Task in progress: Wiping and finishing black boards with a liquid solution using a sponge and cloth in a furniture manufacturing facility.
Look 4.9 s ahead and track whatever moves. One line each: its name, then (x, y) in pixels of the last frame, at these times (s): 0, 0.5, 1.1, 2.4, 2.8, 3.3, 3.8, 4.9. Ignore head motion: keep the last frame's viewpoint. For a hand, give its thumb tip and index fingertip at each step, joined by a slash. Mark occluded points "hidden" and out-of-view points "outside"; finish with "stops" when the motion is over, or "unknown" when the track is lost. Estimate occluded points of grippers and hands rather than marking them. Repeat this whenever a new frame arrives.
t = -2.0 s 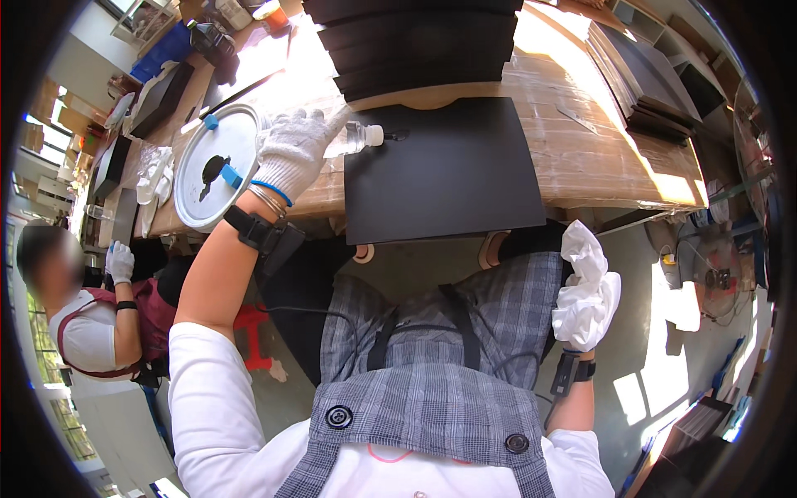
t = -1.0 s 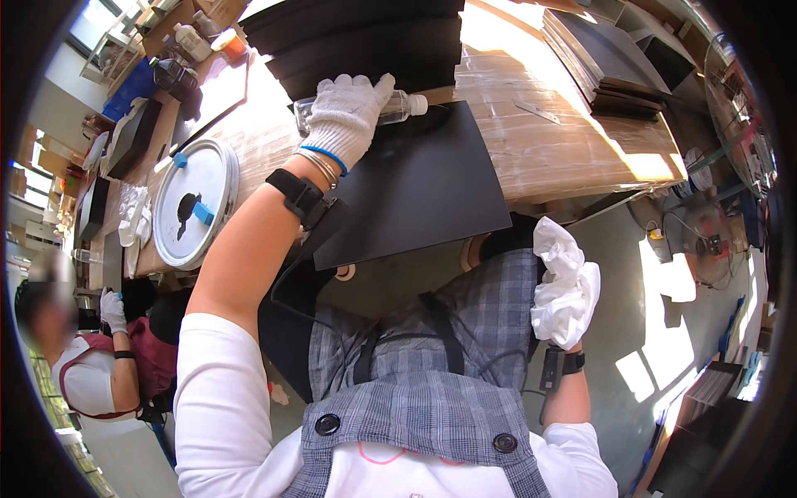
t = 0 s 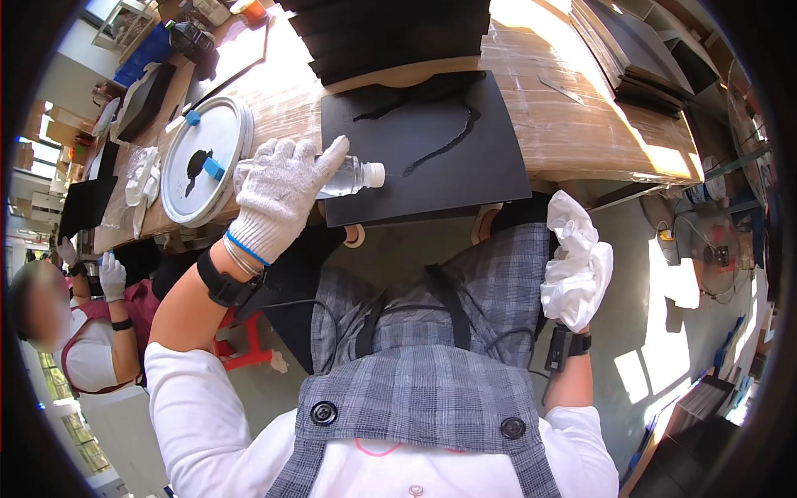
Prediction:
clear plastic bottle with white cap: (326, 178) (294, 117) (264, 85) stops
white wiping cloth: (575, 261) (576, 254) (501, 109) (495, 91) (488, 96) (471, 149) (488, 180) (477, 100)
left hand: (306, 178)/(341, 139) (302, 133)/(284, 88) (301, 121)/(272, 108) (338, 151)/(341, 127) stops
right hand: (591, 258)/(575, 245) (593, 253)/(578, 237) (499, 85)/(501, 79) (474, 83)/(481, 84) (459, 86)/(473, 83) (446, 167)/(452, 143) (479, 194)/(479, 175) (449, 85)/(459, 71)

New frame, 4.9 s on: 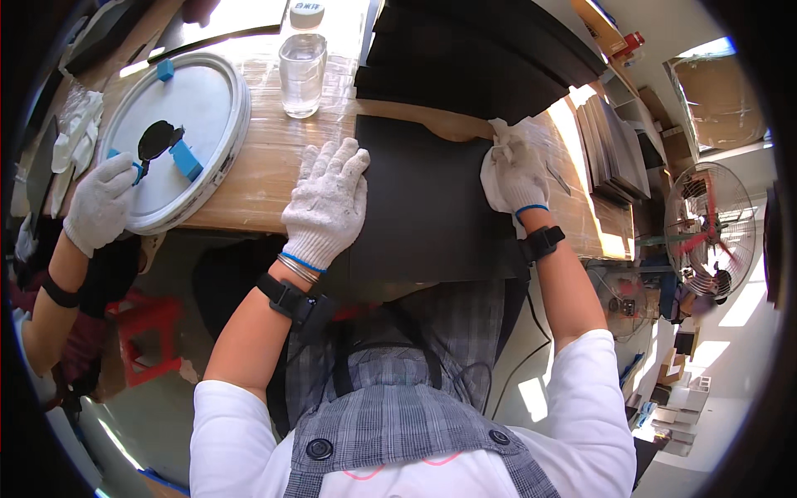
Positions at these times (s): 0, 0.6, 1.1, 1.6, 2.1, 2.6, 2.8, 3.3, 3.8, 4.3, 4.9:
white wiping cloth: (498, 172) (404, 141) (407, 139) (369, 128) (460, 153) (487, 195) (413, 236) (453, 236) (490, 207) (507, 241) (502, 275)
left hand: (354, 177)/(362, 155) (357, 180)/(363, 161) (361, 181)/(365, 162) (362, 185)/(366, 163) (352, 176)/(355, 161) (342, 167)/(357, 147) (343, 166)/(360, 146) (337, 175)/(351, 150) (332, 169)/(351, 149) (331, 163)/(348, 146) (352, 221)/(327, 215)
right hand: (480, 149)/(488, 136) (407, 122)/(401, 107) (394, 122)/(403, 121) (361, 114)/(373, 107) (450, 142)/(457, 133) (479, 183)/(488, 171) (344, 267)/(346, 248) (373, 252)/(372, 199) (470, 199)/(479, 166) (486, 262)/(498, 233) (521, 238)/(510, 236)

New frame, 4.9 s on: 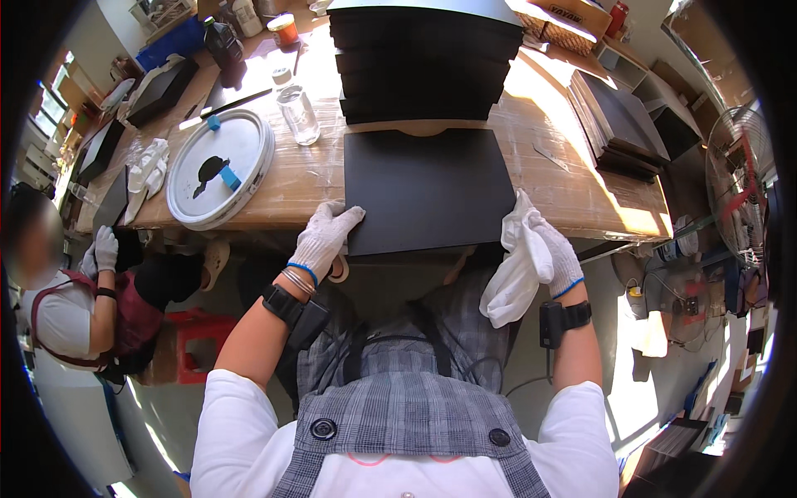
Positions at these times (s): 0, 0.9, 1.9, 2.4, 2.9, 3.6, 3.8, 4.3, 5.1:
black board with curved notch: (428, 190) (446, 160) (416, 160) (482, 162) (449, 177) (431, 256) (432, 245) (423, 221) (422, 221)
white wiping cloth: (517, 264) (617, 146) (445, 120) (361, 134) (586, 180) (508, 337) (506, 321) (474, 182) (568, 248)
left hand: (355, 212)/(341, 213) (377, 182)/(376, 173) (369, 179)/(369, 167) (360, 178)/(359, 163) (380, 196)/(381, 180) (347, 271)/(350, 254) (351, 271)/(367, 263) (344, 252)/(369, 248) (354, 265)/(360, 257)
right hand: (530, 224)/(520, 224) (641, 126)/(638, 106) (433, 108)/(448, 92) (303, 130)/(311, 108) (607, 154)/(602, 143) (528, 299)/(520, 275) (530, 270)/(527, 253) (483, 160)/(497, 146) (583, 225)/(590, 208)

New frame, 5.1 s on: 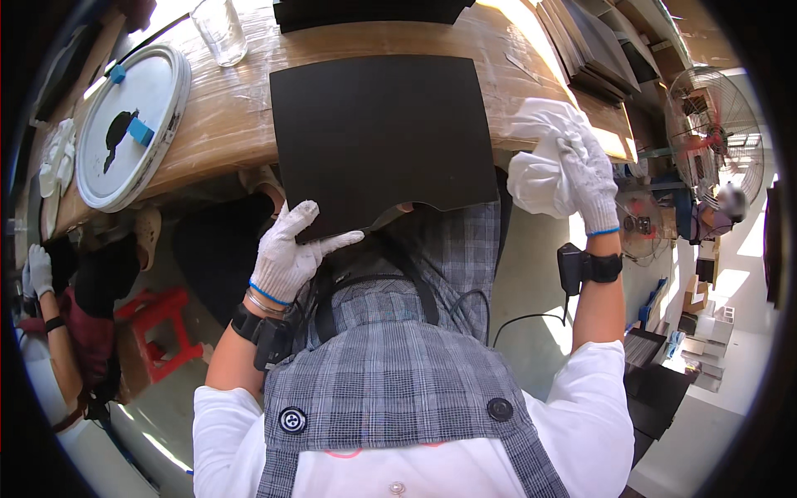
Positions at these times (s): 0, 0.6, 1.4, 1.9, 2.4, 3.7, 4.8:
black board with curved notch: (384, 139) (366, 136) (365, 112) (362, 112) (360, 109) (353, 105) (339, 144)
white wiping cloth: (543, 164) (393, 142) (289, 176) (296, 186) (295, 182) (294, 170) (350, 116)
left hand: (308, 204)/(314, 192) (287, 193)/(315, 184) (265, 190)/(317, 160) (270, 188)/(322, 162) (272, 183)/(330, 157) (267, 179)/(319, 152) (267, 178)/(342, 160)
right hand: (561, 142)/(566, 126) (396, 144)/(380, 121) (299, 209)/(294, 171) (307, 220)/(304, 186) (303, 213)/(301, 182) (303, 205)/(299, 169) (343, 114)/(345, 92)

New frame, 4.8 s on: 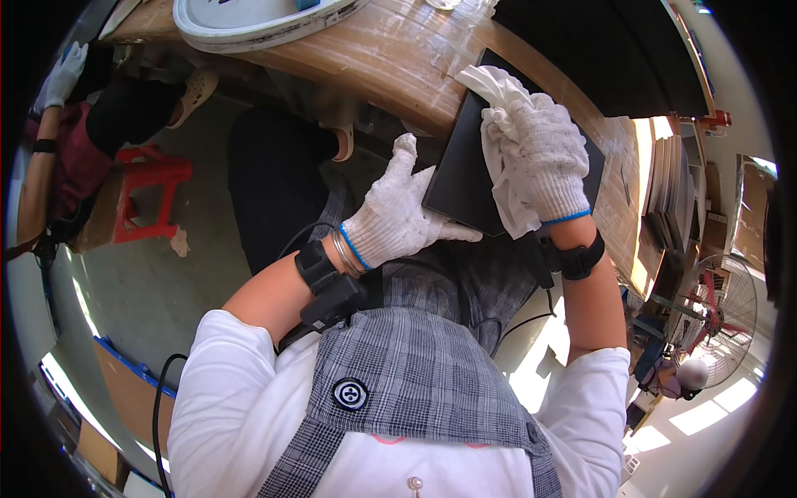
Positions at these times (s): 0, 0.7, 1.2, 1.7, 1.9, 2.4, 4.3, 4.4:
black board with curved notch: (488, 156) (528, 166) (500, 166) (509, 164) stops
white wiping cloth: (506, 137) (494, 82) (553, 138) (593, 194) (551, 192) (573, 192) (561, 208) (556, 207)
left hand: (404, 134)/(474, 167) (451, 200)/(464, 177) (408, 207)/(433, 169) (428, 148)/(433, 151) (431, 167)/(435, 154) (427, 151)/(435, 148) (415, 183)/(434, 147) (417, 181)/(434, 145)
right hand: (503, 131)/(515, 114) (485, 110)/(488, 70) (541, 174)/(553, 139) (587, 221)/(600, 199) (549, 235)/(559, 215) (559, 229)/(567, 214) (541, 243)/(555, 228) (538, 245)/(551, 230)

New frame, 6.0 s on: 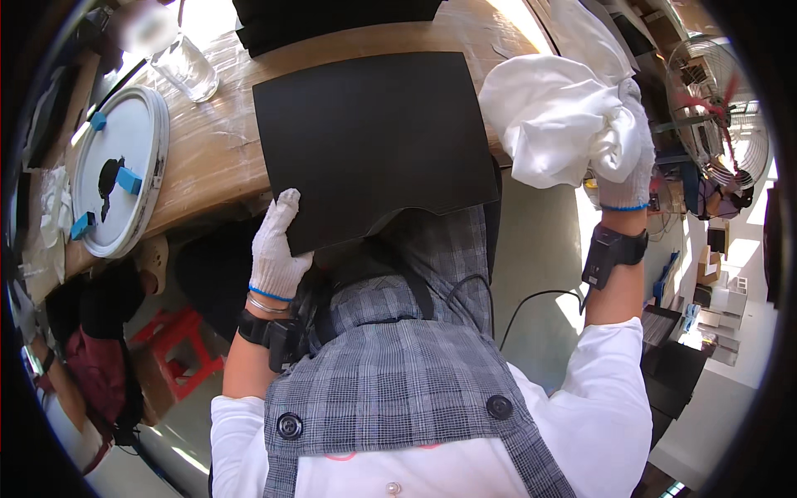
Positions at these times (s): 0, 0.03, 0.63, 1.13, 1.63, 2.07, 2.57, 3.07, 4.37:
black board with curved notch: (374, 143) (375, 143) (384, 152) (381, 151) (379, 151) (381, 149) (375, 153) (373, 130) (358, 131)
white wiping cloth: (560, 115) (543, 111) (470, 73) (409, 90) (407, 85) (418, 68) (434, 59) (588, 192) (515, 90)
left hand: (297, 219)/(298, 190) (300, 227)/(299, 192) (318, 232)/(310, 202) (321, 241)/(311, 199) (296, 208)/(305, 196) (319, 238)/(304, 199) (307, 220)/(299, 190) (254, 164)/(269, 159) (185, 85)/(124, 91)
right hand: (585, 120)/(599, 91) (573, 110)/(586, 79) (471, 74)/(476, 66) (428, 119)/(426, 105) (422, 107)/(424, 100) (418, 99)/(419, 80) (446, 88)/(451, 75) (605, 177)/(594, 164) (517, 61)/(511, 58)

